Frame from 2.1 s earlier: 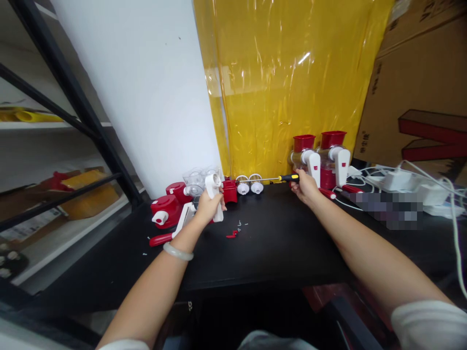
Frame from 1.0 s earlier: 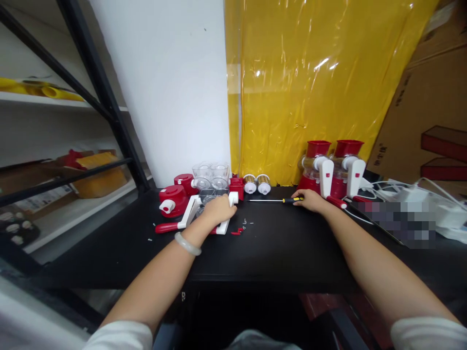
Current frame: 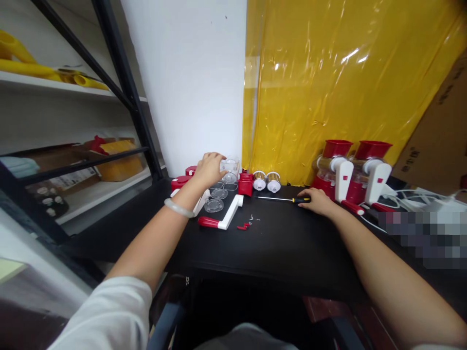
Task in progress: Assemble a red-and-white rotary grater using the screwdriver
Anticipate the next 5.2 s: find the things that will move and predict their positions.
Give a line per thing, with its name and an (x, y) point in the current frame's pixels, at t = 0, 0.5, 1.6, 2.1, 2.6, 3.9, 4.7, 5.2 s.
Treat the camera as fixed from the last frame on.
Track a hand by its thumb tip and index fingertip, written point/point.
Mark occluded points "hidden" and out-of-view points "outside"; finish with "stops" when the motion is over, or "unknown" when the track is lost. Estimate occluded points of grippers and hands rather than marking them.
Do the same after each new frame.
clear plastic grater housing: (230, 174) (232, 176) (270, 196) (268, 194) (266, 190) stops
left hand: (227, 171)/(225, 159) (231, 169)/(230, 168) (277, 187)/(277, 187) (275, 183)/(272, 174) unknown
right hand: (299, 205)/(298, 197) (297, 204)/(296, 197) (300, 205)/(298, 198) (301, 205)/(298, 198) (300, 205)/(297, 198) (285, 114)/(262, 125) (269, 170)/(259, 147) (268, 185)/(256, 167)

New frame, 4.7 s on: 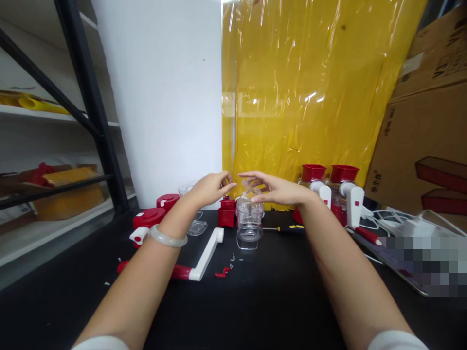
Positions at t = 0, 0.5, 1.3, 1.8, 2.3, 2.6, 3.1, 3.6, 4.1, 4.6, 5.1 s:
clear plastic grater housing: (250, 223) (250, 223) (249, 222) (248, 222) (248, 223) (248, 222) (248, 222) (244, 221) (243, 219) stops
left hand: (236, 186)/(231, 186) (240, 198)/(233, 199) (245, 207)/(234, 210) (245, 207)/(235, 209) (245, 208)/(234, 209) (244, 209)/(234, 209) (244, 209)/(234, 209) (240, 202)/(233, 207) (239, 200)/(233, 205) (237, 196)/(231, 202) (246, 217)/(244, 213)
right hand: (249, 201)/(238, 176) (251, 218)/(237, 196) (251, 221)/(238, 202) (251, 221)/(239, 202) (250, 219)/(238, 203) (252, 213)/(241, 195) (253, 213)/(250, 199) (244, 211)/(246, 202) (244, 202)/(247, 201) stops

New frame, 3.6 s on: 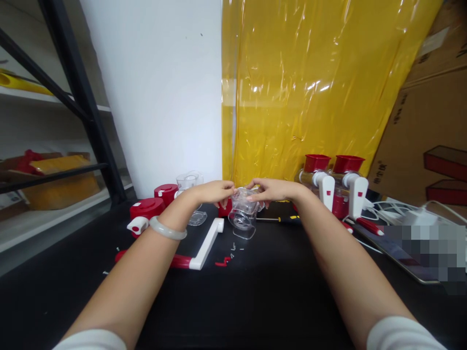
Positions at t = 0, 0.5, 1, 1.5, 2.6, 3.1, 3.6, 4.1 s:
black and yellow screwdriver: (279, 220) (279, 220) (279, 220) (279, 220) (289, 213) (301, 214) (290, 218) (286, 220)
left hand: (241, 192)/(233, 197) (239, 191)/(233, 195) (237, 186)/(231, 192) (247, 207)/(244, 203) (235, 246)/(238, 247) (233, 247)/(233, 249) stops
right hand: (245, 201)/(246, 192) (244, 192)/(248, 191) (245, 192)/(248, 189) (245, 189)/(249, 188) (297, 210)/(297, 207) (318, 190)/(321, 195) (303, 198)/(307, 202) (298, 199)/(302, 205)

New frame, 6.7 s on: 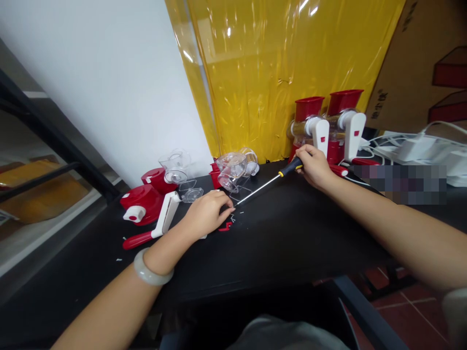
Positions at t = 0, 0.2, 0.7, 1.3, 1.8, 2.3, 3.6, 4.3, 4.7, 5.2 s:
black and yellow screwdriver: (280, 173) (280, 173) (280, 173) (280, 174) (278, 174) (278, 173) (301, 153) (314, 139) (309, 143) (308, 145)
clear plastic grater housing: (233, 172) (233, 172) (233, 172) (233, 172) (233, 172) (233, 172) (230, 176) (234, 173) (235, 181) (237, 182)
left hand: (232, 209)/(230, 209) (232, 209)/(230, 210) (231, 208)/(230, 209) (230, 208)/(230, 209) (229, 207)/(229, 209) (229, 204)/(229, 208) (241, 184)/(216, 170) (237, 188)/(222, 166) (234, 193)/(230, 168) (235, 194)/(232, 168)
right hand: (294, 152)/(298, 156) (293, 152)/(298, 156) (293, 151)/(298, 156) (293, 152)/(298, 155) (292, 148)/(296, 156) (291, 149)/(297, 157) (322, 127)/(325, 134) (344, 114)/(345, 127) (338, 118)/(340, 130) (335, 120)/(338, 132)

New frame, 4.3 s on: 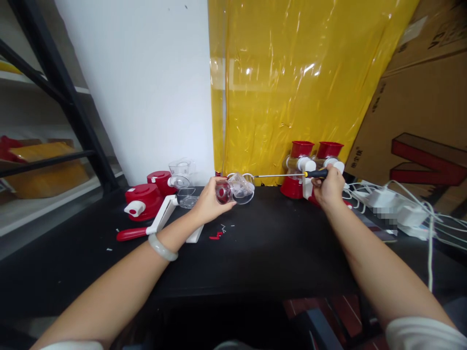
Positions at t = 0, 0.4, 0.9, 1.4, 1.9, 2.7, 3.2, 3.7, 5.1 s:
black and yellow screwdriver: (304, 175) (299, 177) (298, 179) (297, 178) (297, 178) (294, 179) (293, 180) (285, 179) (281, 178)
clear plastic grater housing: (234, 190) (234, 196) (235, 198) stops
left hand: (234, 203)/(226, 182) (231, 207)/(232, 185) (232, 208)/(234, 185) (233, 208)/(234, 185) (233, 210)/(236, 186) (235, 211)/(237, 186) (233, 209)/(237, 185) (230, 206)/(233, 183) (232, 206)/(232, 183)
right hand: (327, 161)/(328, 171) (323, 163)/(324, 172) (320, 164)/(322, 173) (319, 164)/(321, 173) (319, 164)/(321, 173) (316, 164)/(318, 174) (316, 162)/(316, 172) (306, 167)/(306, 171) (302, 167)/(300, 168)

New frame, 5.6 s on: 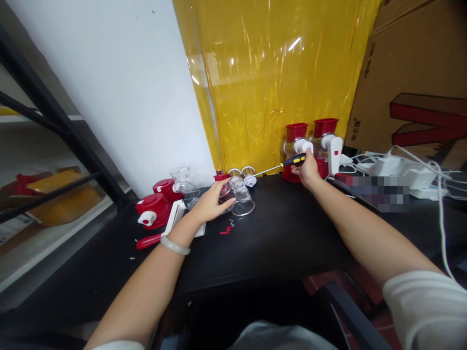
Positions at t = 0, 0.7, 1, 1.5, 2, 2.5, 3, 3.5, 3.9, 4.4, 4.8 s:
right hand: (305, 146)/(297, 155) (296, 149)/(299, 154) (303, 152)/(298, 154) (301, 152)/(300, 153) (306, 153)/(298, 154) (303, 156)/(299, 153) (301, 151)/(301, 155) (306, 153)/(298, 155) (304, 154)/(299, 156) (303, 150)/(300, 157) (306, 150)/(299, 157)

